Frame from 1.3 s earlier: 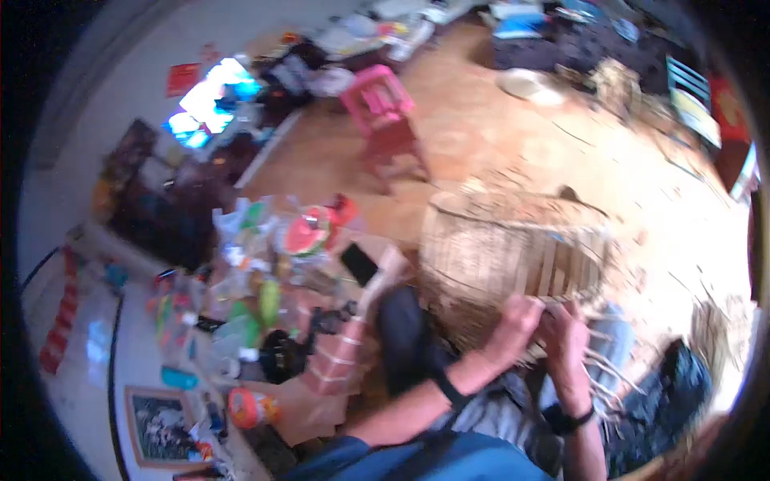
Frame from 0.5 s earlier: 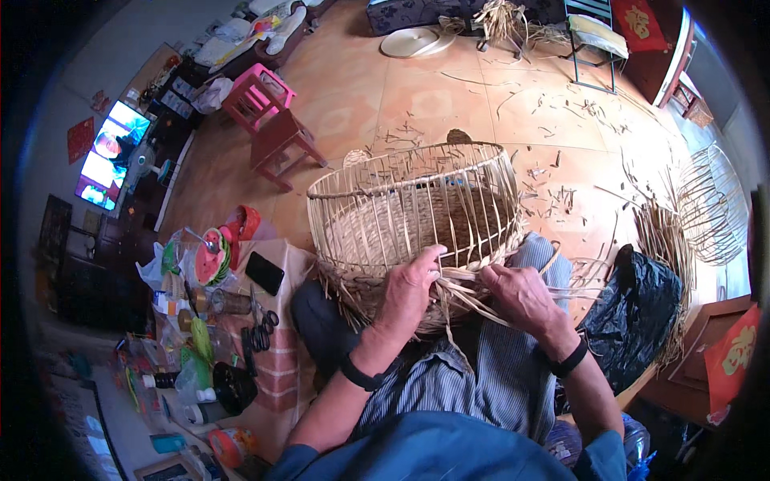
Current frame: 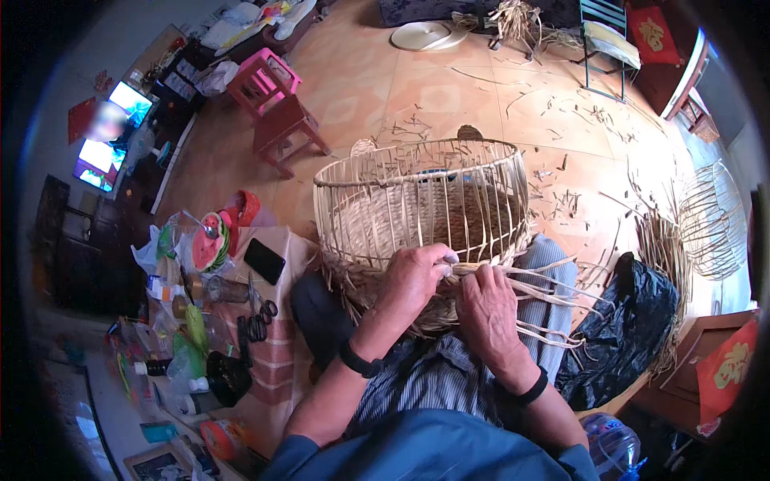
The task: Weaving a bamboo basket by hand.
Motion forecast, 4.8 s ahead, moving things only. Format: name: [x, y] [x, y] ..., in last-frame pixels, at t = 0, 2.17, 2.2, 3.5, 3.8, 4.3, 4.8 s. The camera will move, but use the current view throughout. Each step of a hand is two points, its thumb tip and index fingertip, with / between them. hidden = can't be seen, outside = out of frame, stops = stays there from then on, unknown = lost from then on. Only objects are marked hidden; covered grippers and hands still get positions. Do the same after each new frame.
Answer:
bunch of weaving strands: [511, 283] [470, 205] [471, 198] [487, 231] [488, 223] [449, 231] [451, 216]
left hand: [447, 267]/[451, 254] [465, 284]/[459, 263] [463, 286]/[458, 262] [479, 266]/[472, 265] [481, 269]/[472, 271] [431, 276]/[426, 273] [425, 248]/[420, 249]
right hand: [461, 293]/[471, 285] [472, 219]/[472, 214] [473, 221]/[471, 214] [510, 240]/[516, 233] [502, 240]/[502, 244] [464, 248]/[472, 258] [459, 216]/[463, 225]

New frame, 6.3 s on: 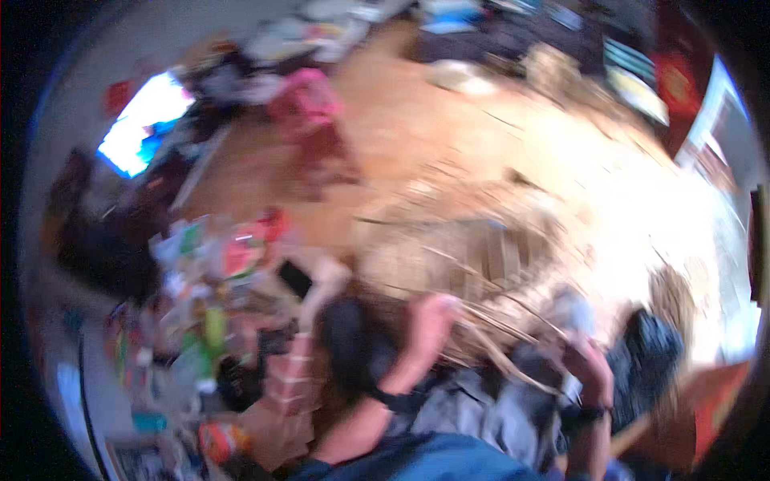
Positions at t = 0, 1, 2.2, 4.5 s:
partly woven basket: [457, 271] [444, 259] [482, 266] [449, 271]
bunch of weaving strands: [499, 331] [452, 336] [493, 331] [511, 304]
left hand: [452, 309]/[454, 307] [383, 305]/[379, 298] [435, 301]/[438, 303] [460, 309]/[457, 298]
right hand: [584, 336]/[564, 339] [529, 369]/[528, 365] [597, 347]/[594, 346] [577, 314]/[575, 307]

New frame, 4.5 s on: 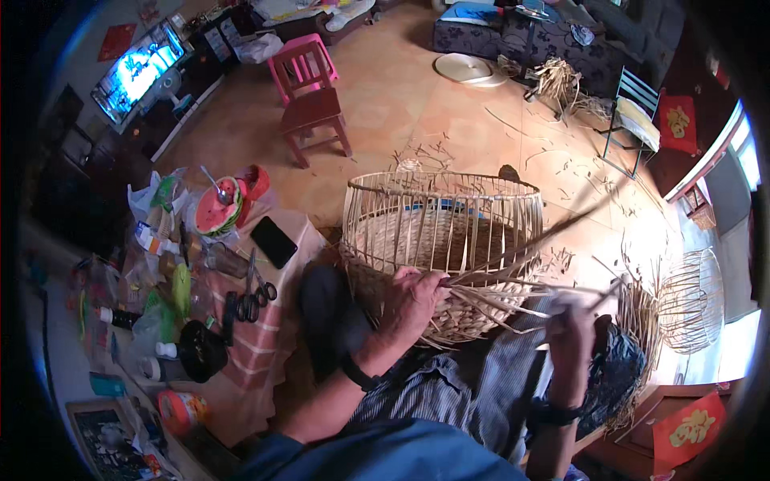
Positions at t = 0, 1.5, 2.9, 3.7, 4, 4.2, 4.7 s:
bunch of weaving strands: [499, 291] [470, 239] [479, 268] [475, 262] [486, 291] [484, 289] [492, 301]
left hand: [447, 290]/[446, 278] [450, 289]/[447, 283] [459, 280]/[453, 278] [457, 292]/[456, 277] [451, 298]/[456, 275] [457, 297]/[468, 281] [446, 279]/[452, 278]
right hand: [562, 310]/[559, 303] [472, 252]/[476, 251] [485, 298]/[495, 287] [476, 295]/[476, 295] [507, 305]/[506, 304] [519, 306]/[519, 291] [594, 324]/[592, 323]

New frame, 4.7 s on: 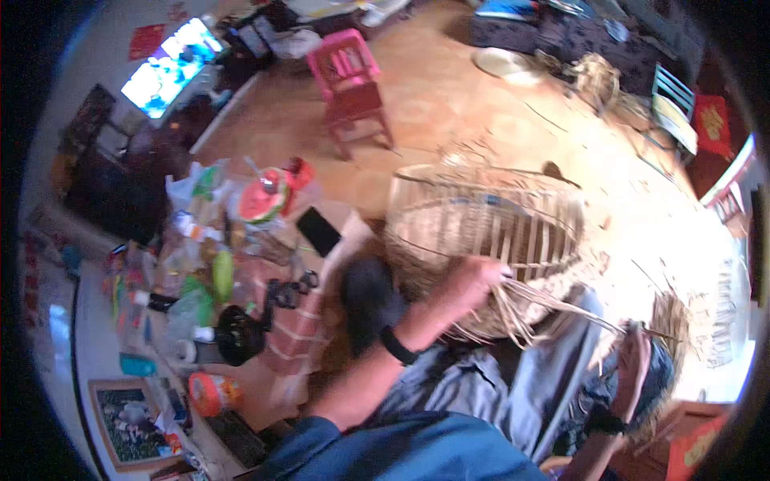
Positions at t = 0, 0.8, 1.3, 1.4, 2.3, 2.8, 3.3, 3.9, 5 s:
partly woven basket: [485, 247] [501, 249] [492, 248] [495, 247] [487, 243] [492, 242] [490, 243] [499, 246] [492, 248]
bunch of weaving strands: [539, 303] [541, 306] [547, 301] [559, 299] [545, 246] [541, 239] [524, 240] [540, 299] [546, 307]
left hand: [499, 277]/[504, 277] [500, 281]/[507, 272] [506, 297]/[509, 284] [510, 296]/[509, 283] [507, 283]/[504, 284] [514, 293]/[511, 280] [511, 287]/[511, 282] [506, 280]/[505, 279] [515, 280]/[505, 285]
right hand: [631, 336]/[630, 335] [507, 328]/[520, 322] [574, 308]/[556, 319] [636, 311]/[619, 320] [532, 242]/[530, 252] [539, 248]/[541, 248] [522, 249]/[526, 245] [542, 299]/[544, 292] [661, 325]/[655, 314]

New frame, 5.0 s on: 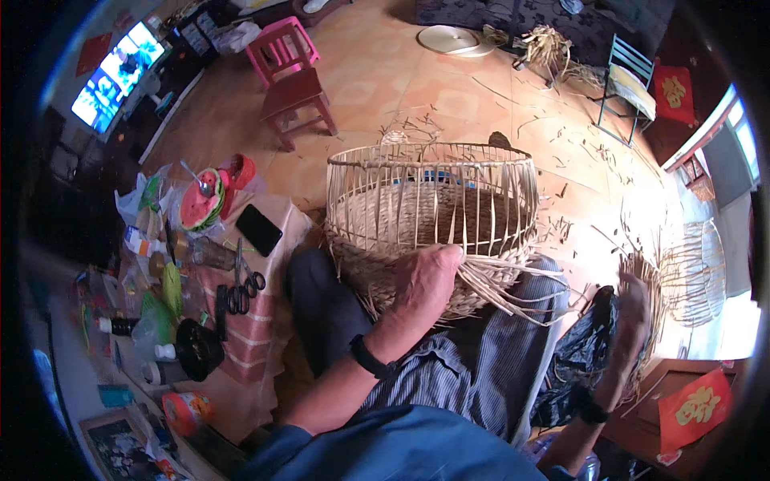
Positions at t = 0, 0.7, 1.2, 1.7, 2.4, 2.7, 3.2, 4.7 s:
partly woven basket: [431, 226] [434, 223] [434, 218] [433, 219] [424, 221] [447, 218] [451, 216] [435, 226]
bunch of weaving strands: [499, 283] [487, 274] [487, 271] [489, 280] [468, 281] [487, 288] [489, 293] [501, 278]
left hand: [462, 258]/[451, 264] [456, 270]/[460, 263] [464, 287]/[463, 262] [467, 262]/[460, 263] [449, 267]/[452, 262] [447, 266]/[453, 257] [448, 274]/[458, 266] [461, 279]/[470, 264]
right hand: [631, 289]/[622, 277] [480, 272]/[477, 260] [481, 276]/[478, 261] [485, 279]/[474, 264] [480, 276]/[491, 256] [491, 256]/[498, 249] [501, 264]/[508, 256] [493, 283]/[481, 299]

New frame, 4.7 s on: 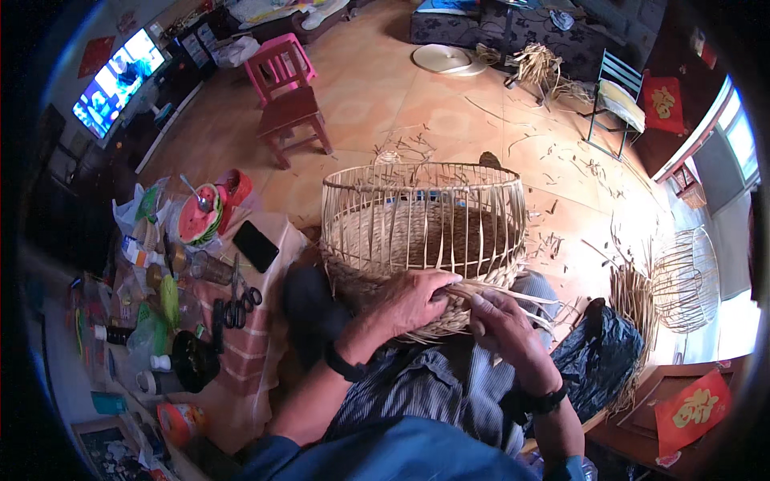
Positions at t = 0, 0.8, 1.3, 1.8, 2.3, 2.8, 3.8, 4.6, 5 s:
bunch of weaving strands: [487, 292] [499, 257] [494, 237] [492, 265] [469, 272] [489, 276] [482, 282] [469, 288] [474, 279]
left hand: [449, 294]/[458, 280] [445, 285]/[453, 266] [447, 308]/[453, 280] [448, 294]/[452, 281] [433, 282]/[438, 261] [456, 274]/[457, 268] [461, 277]/[460, 271] [323, 285]/[324, 274] [326, 283]/[327, 271]
right hand: [479, 297]/[469, 312] [464, 270]/[465, 267] [462, 258]/[467, 259] [466, 285]/[465, 272] [464, 281]/[461, 274] [474, 281]/[473, 273] [471, 274]/[481, 267] [484, 277]/[486, 274] [517, 265]/[515, 265]

